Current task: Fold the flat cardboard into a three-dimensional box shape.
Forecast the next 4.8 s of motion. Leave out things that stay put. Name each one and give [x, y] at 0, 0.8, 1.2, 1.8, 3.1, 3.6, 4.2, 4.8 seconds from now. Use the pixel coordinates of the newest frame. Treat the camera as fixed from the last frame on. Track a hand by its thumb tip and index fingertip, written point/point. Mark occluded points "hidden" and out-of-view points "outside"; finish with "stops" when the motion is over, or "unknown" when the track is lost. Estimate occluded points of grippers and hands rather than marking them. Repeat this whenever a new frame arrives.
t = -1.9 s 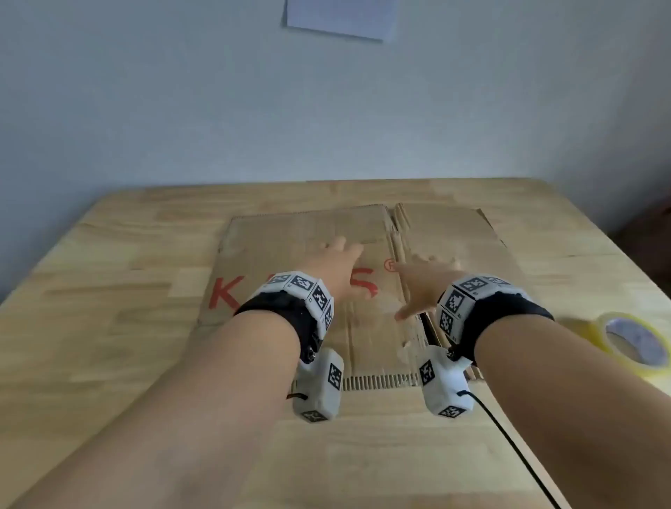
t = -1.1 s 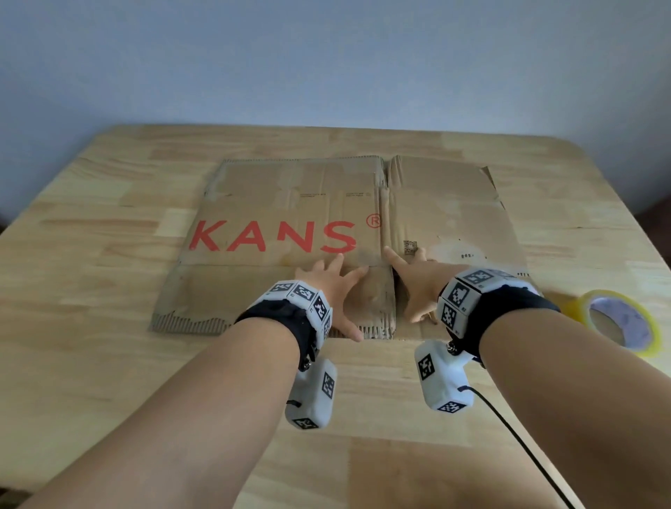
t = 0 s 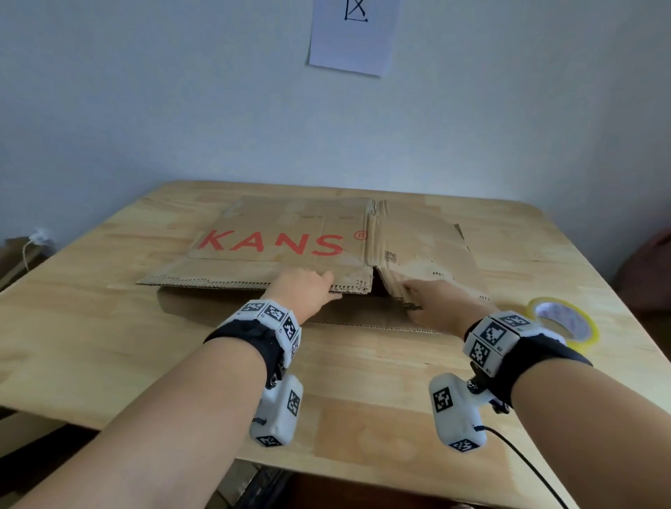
brown KANS cardboard box: [325, 257] [329, 269] [311, 256] [287, 232] [336, 225] [317, 225] [332, 231] [334, 231]
left hand: [330, 291]/[314, 283] [305, 272]/[317, 278] [357, 215]/[353, 207] [254, 146]/[284, 141] [307, 197]/[307, 174] [365, 175]/[348, 144] [349, 197]/[325, 174] [419, 291]/[405, 294]
right hand: [412, 311]/[405, 292] [390, 302]/[399, 256] [408, 251]/[394, 216] [409, 189]/[390, 157] [423, 238]/[433, 214] [430, 175]/[449, 165] [421, 212]/[438, 203] [430, 193]/[431, 193]

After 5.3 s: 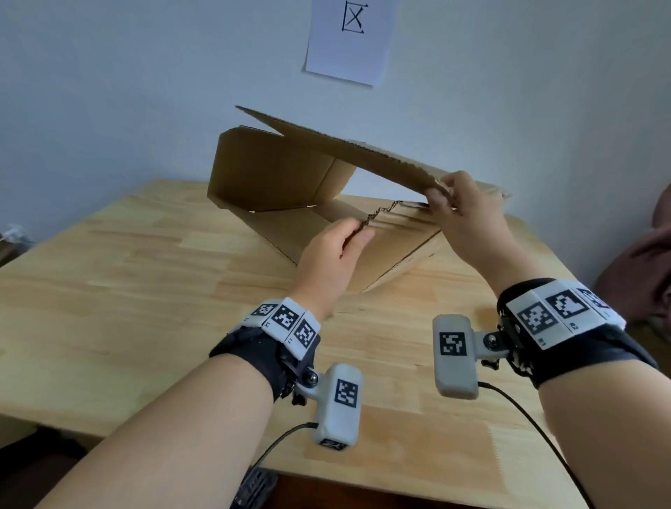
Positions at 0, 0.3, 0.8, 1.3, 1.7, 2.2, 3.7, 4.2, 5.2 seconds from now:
brown KANS cardboard box: [341, 199] [343, 201] [336, 198] [331, 199] [336, 212] [333, 209] [326, 219] [351, 244] [362, 232]
left hand: [368, 229]/[359, 249] [374, 220]/[372, 228] [351, 259]/[332, 269] [344, 263]/[328, 250] [346, 274]/[339, 267] [337, 264]/[328, 267] [438, 264]/[428, 216] [340, 208]/[340, 196] [280, 168]/[264, 161]
right hand: [430, 190]/[433, 193] [438, 216]/[431, 205] [449, 184]/[445, 198] [435, 174]/[434, 187] [428, 198]/[424, 195] [443, 169]/[446, 196] [462, 179]/[458, 203] [500, 192]/[493, 187] [474, 188]/[501, 181]

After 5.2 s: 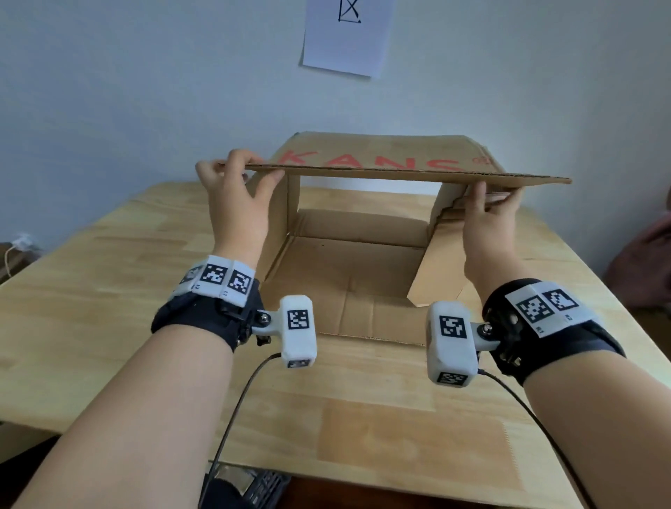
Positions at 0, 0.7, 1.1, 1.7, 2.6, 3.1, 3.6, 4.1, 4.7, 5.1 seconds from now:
brown KANS cardboard box: [367, 231] [387, 233] [373, 234] [374, 227] [372, 228] [389, 234] [382, 228] [385, 217] [388, 212] [401, 221]
left hand: [281, 169]/[264, 162] [321, 184]/[306, 182] [255, 215]/[264, 222] [308, 230]/[266, 219] [312, 177]/[258, 102] [327, 169]/[318, 170] [315, 172]/[310, 168] [316, 174]/[313, 165] [302, 233]/[336, 195] [318, 239]/[354, 201]
right hand: [481, 181]/[509, 172] [428, 195]/[443, 155] [402, 163]/[408, 157] [419, 165]/[416, 167] [384, 166]/[392, 162] [464, 227]/[465, 209] [404, 239]/[426, 205] [342, 260]/[332, 243] [343, 272]/[335, 270] [409, 245]/[434, 265]

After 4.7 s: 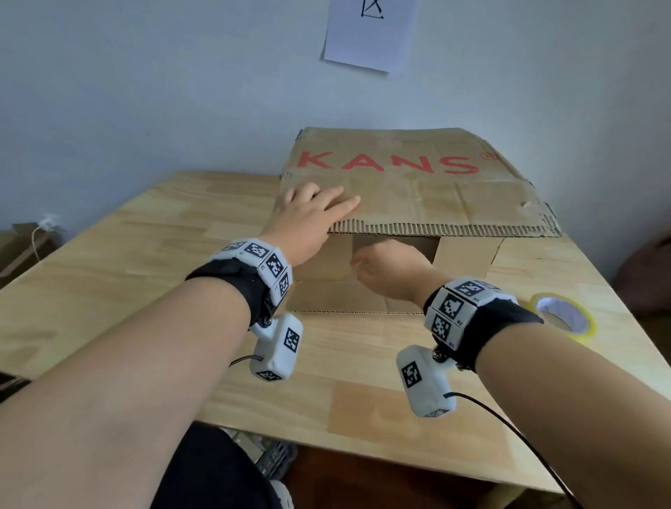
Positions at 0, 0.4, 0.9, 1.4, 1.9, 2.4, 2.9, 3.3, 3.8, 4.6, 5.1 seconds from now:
brown KANS cardboard box: [404, 210] [416, 220] [405, 217] [397, 213] [396, 216] [397, 221] [397, 219] [398, 208] stops
left hand: [322, 227]/[355, 192] [337, 233]/[372, 198] [361, 228]/[356, 176] [352, 214]/[346, 173] [351, 216]/[345, 177] [370, 265]/[360, 223] [358, 318]/[370, 259] [345, 273]/[351, 280] [350, 265]/[325, 199] [326, 241]/[271, 207] [322, 228]/[287, 227]
right hand: [359, 265]/[351, 263] [423, 242]/[445, 262] [423, 234]/[432, 175] [428, 217]/[438, 174] [432, 223]/[439, 176] [406, 310]/[387, 264] [392, 297]/[401, 236] [406, 285]/[405, 258] [400, 263]/[416, 266] [467, 232]/[498, 225] [475, 227]/[496, 232]

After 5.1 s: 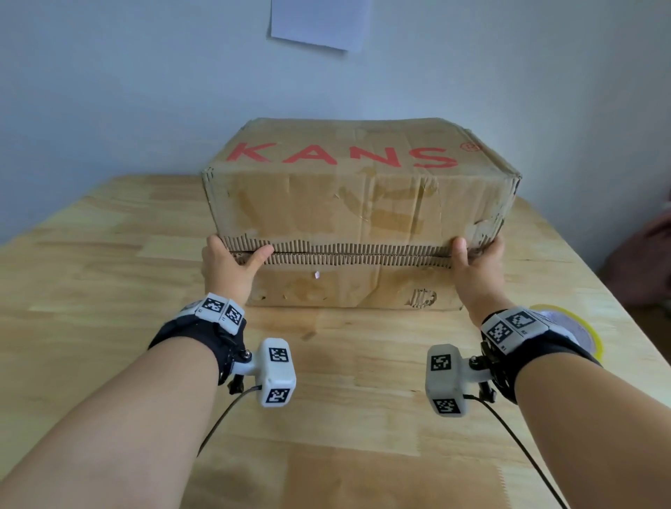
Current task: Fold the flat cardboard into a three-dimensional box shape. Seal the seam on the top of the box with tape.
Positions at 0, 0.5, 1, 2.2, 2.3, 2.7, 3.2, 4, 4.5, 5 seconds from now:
brown KANS cardboard box: [359, 212] [349, 169] [346, 151] [333, 245] [323, 244] [315, 240] [313, 239] [296, 228] [301, 233] [301, 233]
yellowish packing tape roll: [567, 333] [567, 333] [567, 333] [567, 333] [567, 333] [567, 333] [567, 333] [567, 333] [567, 333] [563, 350]
left hand: [269, 244]/[227, 243] [216, 142]/[168, 156] [163, 4]/outside [271, 133]/[225, 110] [370, 142]/[329, 103] [454, 225]/[415, 147] [452, 161]/[409, 135] [435, 158]/[414, 133] [586, 194]/[558, 157] [535, 321]/[555, 317]
right hand: [454, 233]/[479, 237] [496, 147]/[514, 155] [567, 39]/[558, 36] [485, 149]/[492, 143] [480, 153]/[483, 144] [468, 153]/[479, 146] [459, 154]/[472, 154] [521, 152]/[480, 183] [553, 316]/[544, 308] [585, 361]/[562, 352]

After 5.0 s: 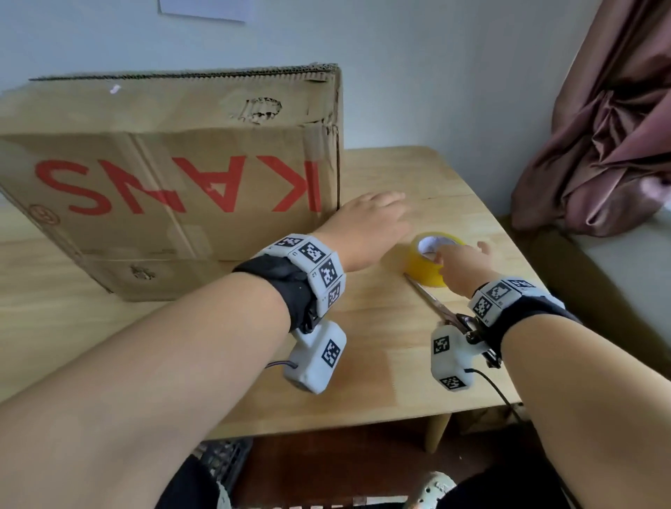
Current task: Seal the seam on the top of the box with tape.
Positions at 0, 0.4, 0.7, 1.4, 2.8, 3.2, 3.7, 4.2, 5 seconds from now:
yellowish packing tape roll: [435, 258] [406, 161] [284, 220] [220, 199] outside outside outside outside outside
left hand: [387, 229]/[407, 225] [378, 97]/[384, 85] [348, 134]/[332, 182] [288, 153]/[297, 135] outside outside outside outside outside
right hand: [454, 264]/[441, 262] [435, 119]/[421, 138] [341, 140]/[345, 146] [314, 102]/[325, 135] outside outside outside outside [169, 146]/[198, 92]

